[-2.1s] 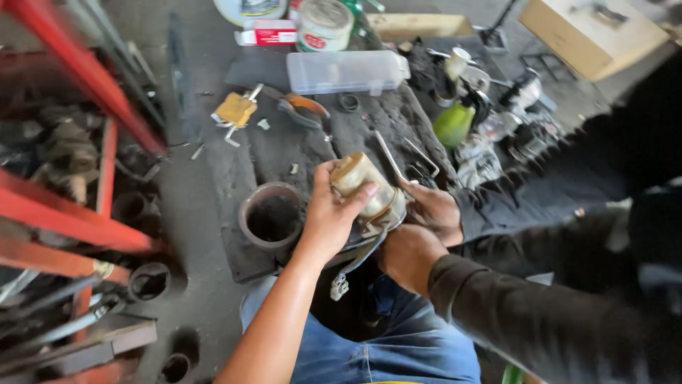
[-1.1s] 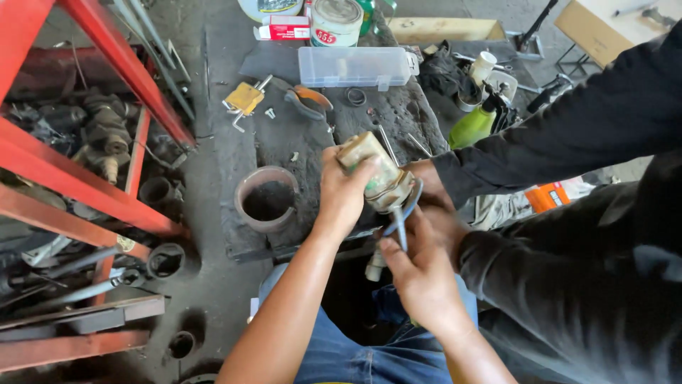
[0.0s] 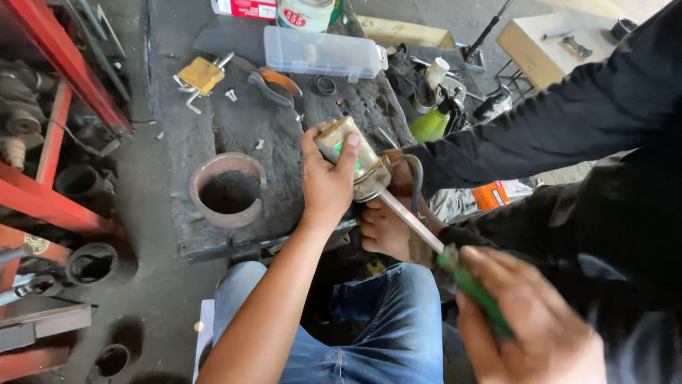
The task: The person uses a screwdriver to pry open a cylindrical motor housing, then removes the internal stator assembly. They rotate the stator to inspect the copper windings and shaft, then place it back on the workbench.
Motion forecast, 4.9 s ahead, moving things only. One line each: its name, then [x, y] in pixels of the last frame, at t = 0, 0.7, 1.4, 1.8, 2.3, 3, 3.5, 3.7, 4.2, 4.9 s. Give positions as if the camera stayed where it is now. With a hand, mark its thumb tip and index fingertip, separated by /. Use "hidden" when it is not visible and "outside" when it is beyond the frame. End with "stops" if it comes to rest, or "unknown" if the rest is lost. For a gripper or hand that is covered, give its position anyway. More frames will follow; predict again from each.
green-handled screwdriver: [453, 265] [434, 207] [459, 172] [459, 161] [468, 156] [453, 180] [442, 180] [433, 192] [428, 205] [378, 255]
left hand: [352, 140]/[327, 129] [351, 141]/[325, 138] [348, 141]/[326, 138] [351, 141]/[327, 138] [354, 142]/[327, 140] [354, 143]/[327, 139] [354, 145]/[327, 143] stops
right hand: [460, 289]/[463, 252] [451, 217]/[433, 205] [470, 186]/[463, 167] [461, 161]/[474, 144] [483, 142]/[482, 133] [452, 181]/[464, 163] [436, 168]/[454, 166] [419, 185]/[446, 178] [409, 187]/[422, 201] [344, 262]/[349, 240]

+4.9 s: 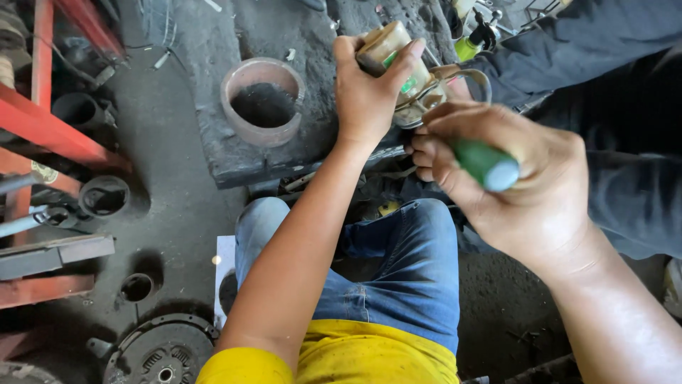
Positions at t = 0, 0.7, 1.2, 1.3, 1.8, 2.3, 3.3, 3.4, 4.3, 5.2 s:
cylindrical motor housing cover: [395, 61] [393, 62] [393, 64] [394, 63] [391, 66] [408, 57] [413, 53] [412, 51] [415, 45] [408, 44]
motor armature assembly with cable: [420, 102] [417, 106] [414, 104] [414, 105] [412, 108] [424, 99] [429, 95] [430, 93] [429, 89] [421, 94]
green-handled screwdriver: [469, 153] [507, 117] [447, 193] [493, 155] [493, 124] [539, 98] [566, 73] [576, 63] [556, 61] [544, 56]
left hand: [417, 50]/[375, 49] [416, 48]/[370, 52] [414, 54]/[368, 46] [418, 54]/[382, 50] [402, 60]/[388, 38] [429, 40]/[394, 46] [422, 24]/[394, 34] [423, 23]/[395, 34] [445, 20]/[398, 36] [436, 24]/[397, 33]
right hand: [427, 160]/[429, 138] [468, 99]/[492, 112] [410, 174]/[422, 159] [464, 142]/[483, 133] [464, 111]/[489, 105] [523, 92]/[552, 79] [571, 59]/[583, 60] [586, 43]/[605, 47] [548, 49]/[559, 46] [536, 54]/[557, 43]

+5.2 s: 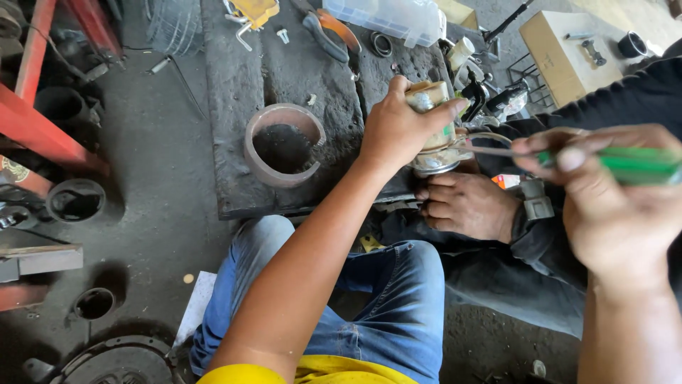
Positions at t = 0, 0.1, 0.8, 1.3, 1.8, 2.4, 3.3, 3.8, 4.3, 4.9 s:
green-handled screwdriver: [565, 160] [525, 183] [518, 197] [536, 171] [573, 147] [574, 150] [566, 169] [534, 192] [516, 196] [445, 215]
left hand: [464, 105]/[421, 100] [464, 103]/[418, 92] [458, 103]/[402, 76] [460, 104]/[401, 74] [461, 106]/[403, 75] [462, 109]/[410, 80] [461, 109]/[409, 79] [461, 108]/[404, 75] [463, 108]/[408, 72] [462, 109]/[422, 92]
right hand: [559, 158]/[577, 151] [489, 180]/[517, 166] [498, 197]/[520, 194] [533, 161]/[549, 154] [606, 126]/[605, 129] [575, 131]/[601, 136] [552, 144]/[589, 153] [509, 172]/[560, 183] [490, 175]/[542, 192] [412, 191]/[433, 197]

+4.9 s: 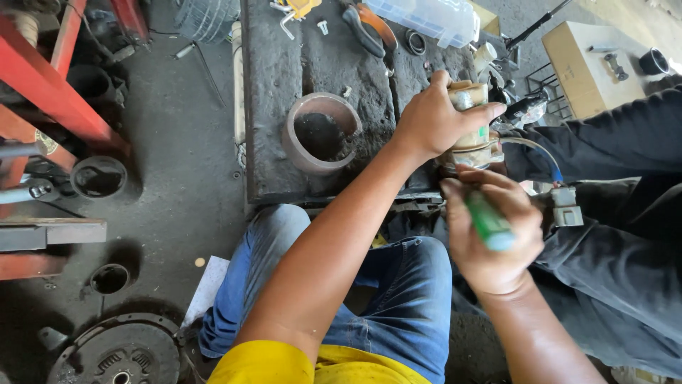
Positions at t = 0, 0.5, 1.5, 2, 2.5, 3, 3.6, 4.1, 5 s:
cylindrical motor housing cover: [471, 115] [471, 113] [472, 111] [470, 113] [470, 115] [469, 115] [467, 116] [462, 113] [454, 104]
green-handled screwdriver: [480, 211] [405, 208] [414, 205] [429, 208] [491, 286] [487, 286] [470, 286] [520, 191] [469, 192]
left hand: [501, 109]/[457, 91] [508, 108]/[456, 91] [514, 112]/[464, 92] [506, 99]/[464, 87] [493, 93]/[463, 96] [487, 95]/[465, 93] [480, 92]/[463, 89] [474, 86]/[458, 84] [464, 77]/[457, 73]
right hand: [448, 186]/[468, 193] [395, 187]/[404, 183] [403, 174]/[417, 171] [414, 178]/[430, 176] [459, 271]/[485, 270] [463, 273]/[477, 268] [447, 278]/[460, 270] [509, 198]/[530, 164] [468, 210]/[494, 154]

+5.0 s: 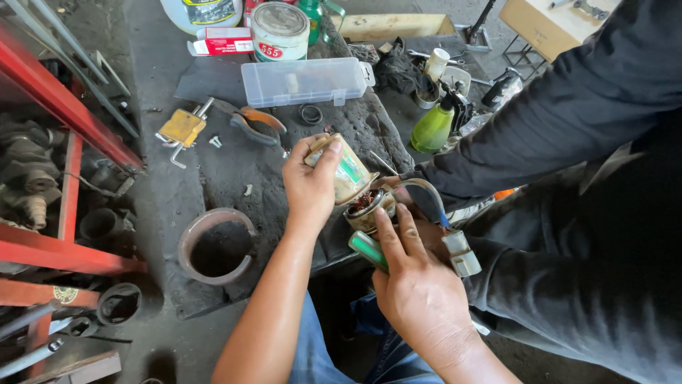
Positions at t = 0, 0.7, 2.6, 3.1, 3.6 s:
cylindrical motor housing cover: [341, 170] [335, 155] [245, 125] [236, 152] [232, 152]
green-handled screwdriver: [373, 254] [366, 247] hidden hidden [416, 332]
left hand: [336, 145]/[333, 142] [325, 128]/[324, 127] [253, 101]/[228, 85] [255, 150]/[226, 117] [238, 147]/[219, 120]

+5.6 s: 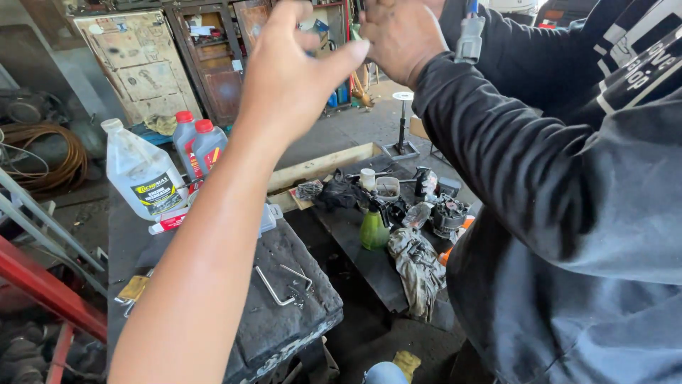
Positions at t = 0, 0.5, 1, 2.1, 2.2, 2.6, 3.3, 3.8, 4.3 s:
motor armature assembly with cable: hidden [364, 2] [341, 70] [198, 333] [198, 336] [201, 339] [197, 339] [191, 347] [196, 344]
left hand: [362, 52]/[319, 17] [394, 10]/outside [369, 115]/[329, 66] [238, 374]/[217, 333] [239, 375]/[217, 336] [241, 379]/[227, 334] [236, 381]/[218, 331] outside/[213, 338] outside/[216, 341]
right hand: [369, 32]/[375, 30] [372, 31]/[329, 37] unknown

